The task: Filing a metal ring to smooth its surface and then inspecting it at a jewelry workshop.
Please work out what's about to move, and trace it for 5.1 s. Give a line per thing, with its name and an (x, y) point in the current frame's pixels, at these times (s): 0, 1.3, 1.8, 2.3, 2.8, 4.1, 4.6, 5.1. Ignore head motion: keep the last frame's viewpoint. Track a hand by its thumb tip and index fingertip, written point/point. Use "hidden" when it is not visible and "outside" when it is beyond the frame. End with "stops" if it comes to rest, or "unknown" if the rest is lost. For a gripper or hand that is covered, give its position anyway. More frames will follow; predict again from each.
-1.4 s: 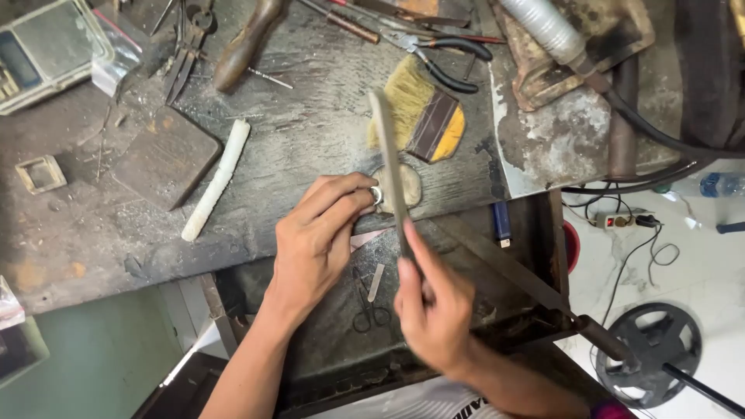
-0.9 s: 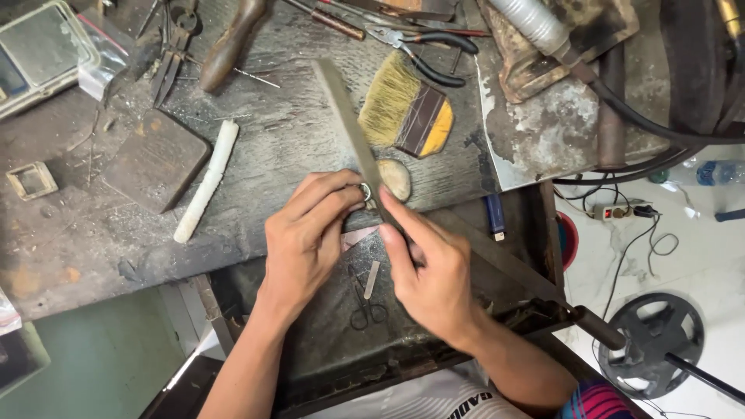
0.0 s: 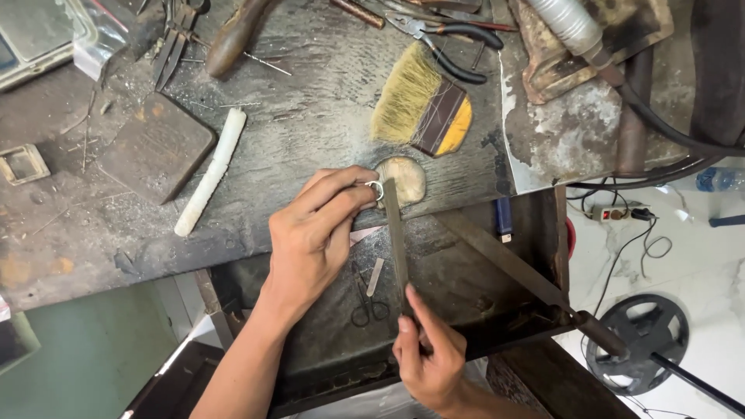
silver metal ring: (374, 191) (375, 191) (369, 203) (355, 203) (358, 205) (361, 201) (368, 203) (365, 210)
long flat grey hand file: (402, 274) (396, 262) (429, 200) (429, 209) (425, 207) stops
left hand: (355, 193)/(373, 200) (355, 195)/(375, 200) (362, 211)/(363, 193) (363, 208)/(363, 202) (367, 215)/(359, 195) (367, 209)/(349, 169) (367, 207)/(373, 195) (371, 218)/(360, 205)
right hand: (405, 323)/(408, 293) (396, 313)/(398, 283) (439, 259)/(442, 227) (436, 253)/(442, 229) (430, 247)/(437, 226) stops

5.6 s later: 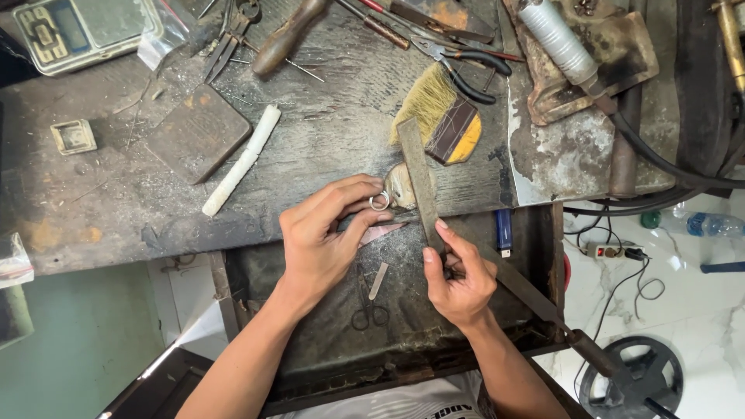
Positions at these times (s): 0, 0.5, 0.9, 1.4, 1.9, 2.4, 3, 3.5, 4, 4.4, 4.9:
silver metal ring: (380, 200) (378, 199) (376, 196) (375, 195) (371, 194) (378, 193) (386, 192) stops
long flat grey hand file: (426, 207) (425, 208) (425, 210) (426, 208) (425, 210) (425, 208) (413, 264) (401, 180) (405, 219) (409, 244) (410, 205)
left hand: (388, 206)/(379, 189) (385, 202)/(382, 188) (377, 201)/(385, 181) (368, 204)/(370, 181) (366, 203)/(372, 176) (379, 205)/(377, 184) (387, 198)/(386, 181) (386, 186)/(390, 182) (386, 184)/(391, 184) (384, 184)/(389, 189) (388, 183)/(390, 191)
right hand: (434, 246)/(442, 223) (432, 245)/(440, 223) (432, 247)/(441, 224) (432, 245)/(440, 225) (431, 247)/(439, 225) (426, 262)/(441, 232) (414, 309)/(415, 278) (402, 244)/(407, 213) (399, 272)/(405, 244) (403, 304)/(408, 273) (406, 271)/(410, 239)

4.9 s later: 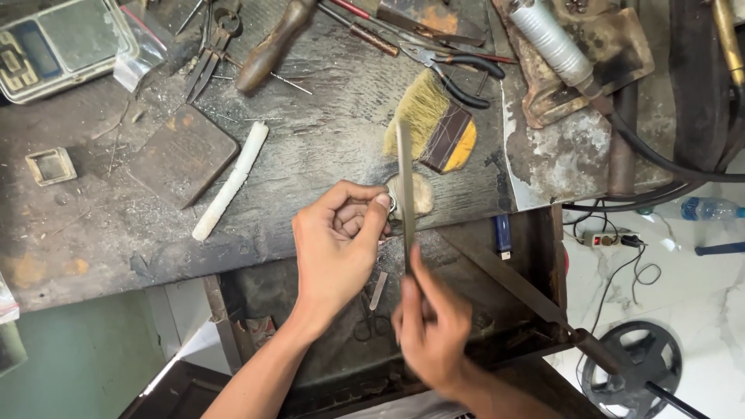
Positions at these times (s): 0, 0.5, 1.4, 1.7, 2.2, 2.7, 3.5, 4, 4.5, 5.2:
long flat grey hand file: (409, 216) (404, 181) (402, 204) (409, 250) (415, 238) (398, 175) (406, 279) (417, 235) (395, 175) (406, 198)
right hand: (407, 285)/(410, 253) (404, 253)/(410, 220) (394, 264)/(403, 237) (406, 305)/(410, 275) (409, 300)/(417, 264) (406, 249)/(412, 212) (404, 331)/(407, 300) (410, 300)/(417, 269) (410, 241)/(407, 210) (411, 266)/(417, 235)

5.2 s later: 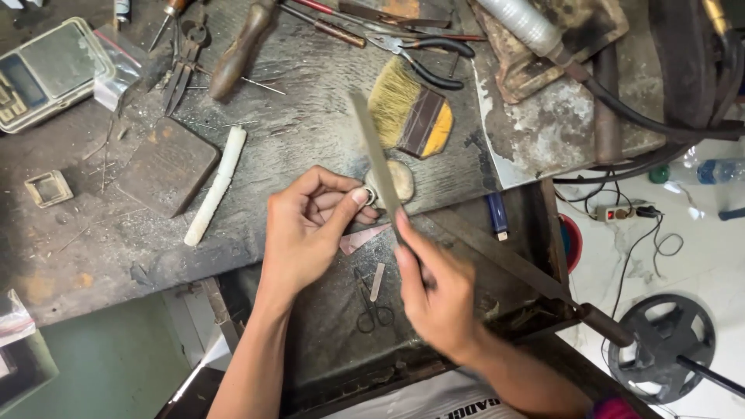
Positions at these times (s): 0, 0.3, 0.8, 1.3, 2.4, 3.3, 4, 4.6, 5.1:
long flat grey hand file: (385, 186) (393, 245) (396, 266) (395, 232) (373, 170) (405, 276) (388, 217) (395, 238) (409, 266)
left hand: (365, 196)/(358, 194) (365, 193)/(361, 195) (361, 196)/(352, 208) (363, 194)/(355, 205) (364, 197)/(353, 202) (365, 198)/(357, 202) (365, 196)/(360, 200) (364, 199)/(355, 211) (366, 198)/(356, 208)
right hand: (398, 252)/(399, 221) (393, 294)/(397, 267) (398, 314)/(403, 285) (397, 290)/(402, 257) (396, 239)/(394, 204) (408, 318)/(409, 290) (397, 277)/(397, 248) (400, 293)/(404, 263) (415, 309)/(416, 285)

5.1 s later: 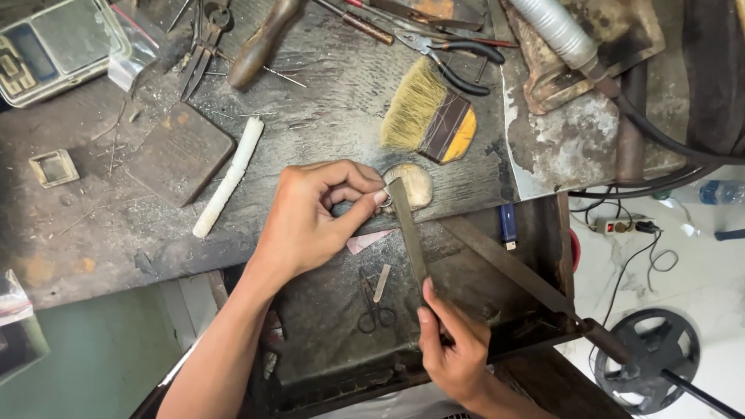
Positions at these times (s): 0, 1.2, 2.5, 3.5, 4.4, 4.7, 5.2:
silver metal ring: (383, 198) (386, 197) (385, 198) (384, 199) (386, 209) (389, 214) (389, 203)
long flat grey hand file: (419, 268) (427, 268) (407, 240) (410, 241) (394, 176) (392, 175) (418, 244)
left hand: (384, 197)/(373, 205) (385, 197)/(375, 201) (383, 198)/(375, 198) (382, 199)/(375, 196) (382, 215)/(377, 202) (402, 228)/(382, 207) (400, 213)/(390, 206)
right hand: (422, 312)/(426, 288) (431, 315)/(439, 287) (406, 297)/(415, 266) (414, 300)/(417, 267) (419, 236)/(411, 205) (419, 236)/(409, 205) (433, 298)/(428, 266)

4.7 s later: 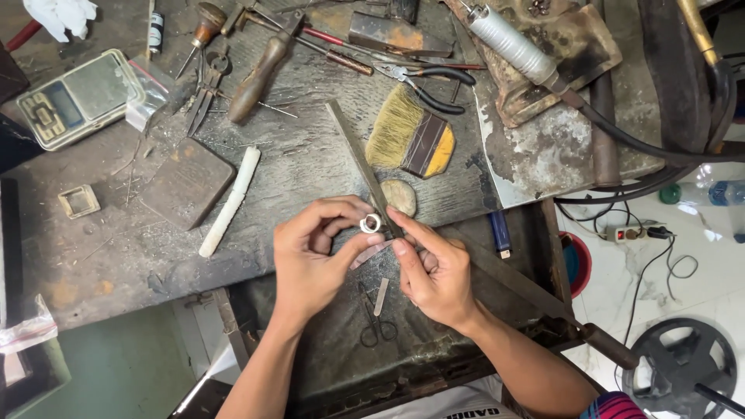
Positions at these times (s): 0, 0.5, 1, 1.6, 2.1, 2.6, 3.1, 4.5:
long flat grey hand file: (374, 189) (406, 253) (392, 232) (400, 258) (407, 286) (399, 230) (375, 187) (408, 257)
left hand: (383, 236)/(364, 217) (380, 222)/(371, 216) (370, 218)/(368, 218) (372, 217)/(370, 218) (371, 216)/(368, 215) (369, 216)/(370, 213) (370, 215)/(372, 221) (359, 216)/(368, 218)
right hand: (403, 244)/(390, 215) (423, 304)/(416, 274) (399, 286)/(396, 256) (403, 307)/(401, 281) (413, 332)/(414, 303) (408, 292)/(409, 262) (400, 250)/(389, 221) (412, 314)/(412, 285)

